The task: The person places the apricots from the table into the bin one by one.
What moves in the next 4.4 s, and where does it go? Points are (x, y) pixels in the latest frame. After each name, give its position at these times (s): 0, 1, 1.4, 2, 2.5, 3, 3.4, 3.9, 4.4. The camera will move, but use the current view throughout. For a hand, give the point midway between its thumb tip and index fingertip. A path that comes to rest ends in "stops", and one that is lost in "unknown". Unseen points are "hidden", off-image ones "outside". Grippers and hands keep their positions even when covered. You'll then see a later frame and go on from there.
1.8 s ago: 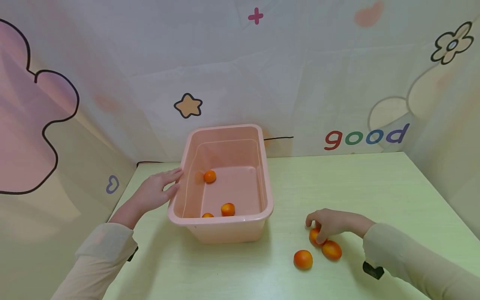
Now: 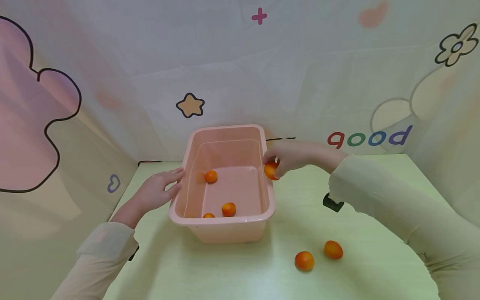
red-orange apricot: (271, 171) (233, 170) (230, 172) (228, 178) (227, 184) (227, 193) (222, 178) stops
right hand: (271, 173) (234, 172) (229, 173) (228, 179) (226, 181) (225, 182) (223, 175) (242, 167) (274, 176)

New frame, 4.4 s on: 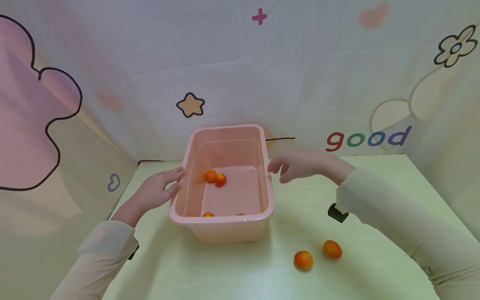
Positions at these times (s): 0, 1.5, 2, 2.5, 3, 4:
yellow-orange apricot: (332, 249) (332, 249) (332, 249) (330, 247) (325, 226) (295, 175)
right hand: (273, 176) (318, 230) (323, 240) (326, 240) (319, 223) (293, 177)

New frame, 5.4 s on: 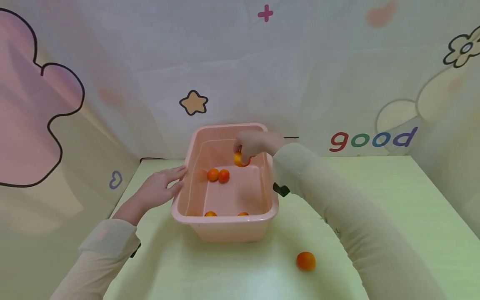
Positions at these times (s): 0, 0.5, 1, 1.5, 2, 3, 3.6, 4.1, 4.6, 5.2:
yellow-orange apricot: (241, 159) (230, 169) (226, 179) (224, 185) (226, 191) (229, 202) stops
orange apricot: (305, 261) (305, 261) (305, 261) (305, 261) (305, 261) (305, 261) (305, 261) (305, 261) (306, 262) (304, 241)
right hand: (242, 161) (231, 170) (226, 179) (223, 183) (227, 189) (247, 169) (292, 204) (296, 238) (303, 255) (305, 236)

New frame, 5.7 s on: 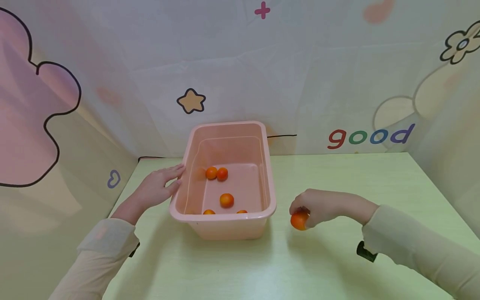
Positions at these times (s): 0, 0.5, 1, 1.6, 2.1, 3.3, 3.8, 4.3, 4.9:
orange apricot: (301, 220) (299, 201) (284, 176) (255, 162) (235, 161) (232, 177) (236, 179) (241, 182) (241, 182)
right hand: (300, 218) (297, 201) (284, 177) (256, 164) (238, 162) (231, 175) unknown

